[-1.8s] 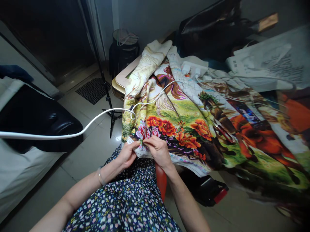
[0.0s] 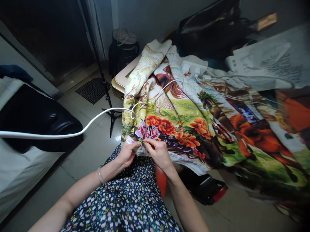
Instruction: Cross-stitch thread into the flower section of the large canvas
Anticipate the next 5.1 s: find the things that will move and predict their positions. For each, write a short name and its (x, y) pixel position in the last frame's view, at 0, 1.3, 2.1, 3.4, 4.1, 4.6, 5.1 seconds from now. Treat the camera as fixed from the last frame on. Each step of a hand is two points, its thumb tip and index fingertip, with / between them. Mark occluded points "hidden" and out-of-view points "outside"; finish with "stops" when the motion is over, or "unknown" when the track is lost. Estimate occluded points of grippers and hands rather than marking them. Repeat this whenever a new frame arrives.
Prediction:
needle with green thread: (142, 141) (142, 140) (141, 134) (143, 142) (142, 142) stops
right hand: (146, 143)/(141, 143) (146, 141)/(141, 142) (141, 138)/(138, 139) (146, 143)/(141, 143) stops

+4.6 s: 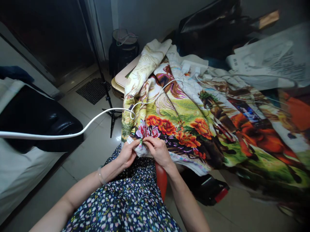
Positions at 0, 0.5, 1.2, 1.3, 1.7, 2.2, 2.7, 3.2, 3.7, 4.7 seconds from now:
needle with green thread: (142, 141) (143, 140) (144, 174) (148, 179) (143, 142) stops
right hand: (145, 141)/(141, 143) (146, 141)/(141, 139) outside outside (147, 142)/(142, 141) (146, 142)/(141, 141) (145, 141)/(141, 141) (147, 139)/(141, 140) (149, 139)/(141, 140) (150, 140)/(141, 141)

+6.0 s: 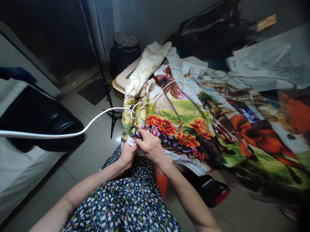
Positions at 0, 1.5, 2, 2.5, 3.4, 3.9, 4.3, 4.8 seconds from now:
needle with green thread: (137, 137) (142, 142) (142, 142) (144, 142) (142, 141) (142, 142) (141, 142) (139, 147)
left hand: (143, 145)/(140, 139) (143, 144)/(141, 139) (143, 144)/(141, 140) (140, 138)/(140, 138) stops
right hand: (137, 142)/(135, 143) (146, 143)/(140, 143) (146, 143)/(140, 143) (146, 142)/(142, 143) (145, 143)/(140, 142) (145, 144)/(142, 144) (142, 143)/(141, 145) (139, 146)/(140, 146)

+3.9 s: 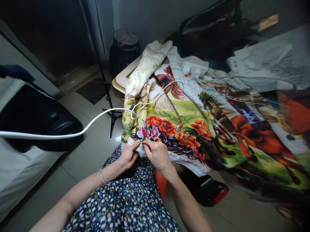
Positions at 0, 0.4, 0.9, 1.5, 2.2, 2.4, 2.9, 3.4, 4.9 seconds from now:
needle with green thread: (142, 142) (142, 143) (139, 148) (140, 146) (142, 145) (142, 145) (142, 145) (143, 142) (157, 158)
right hand: (145, 144)/(142, 144) (143, 143)/(141, 146) (139, 146)/(140, 146) (142, 146)/(140, 147) (144, 146)/(141, 144) (144, 147)/(141, 144) (144, 146)/(141, 144) (147, 143)/(142, 143) (178, 167)/(175, 171)

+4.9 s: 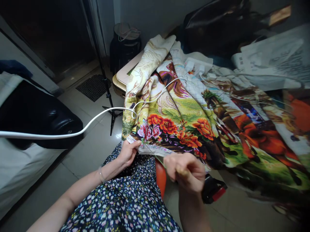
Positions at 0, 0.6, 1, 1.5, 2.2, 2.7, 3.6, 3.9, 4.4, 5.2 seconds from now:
needle with green thread: (159, 159) (146, 140) (143, 141) (143, 141) (143, 141) (142, 140) (176, 137) (191, 134) (144, 141) (142, 141)
right hand: (180, 168)/(177, 173) (150, 143)/(147, 142) (147, 143)/(141, 141) (148, 143)/(141, 141) (146, 141)/(142, 142) (145, 140)/(142, 142) (209, 129)/(202, 130) (214, 125)/(208, 128) (147, 143)/(143, 143) (146, 142)/(140, 142)

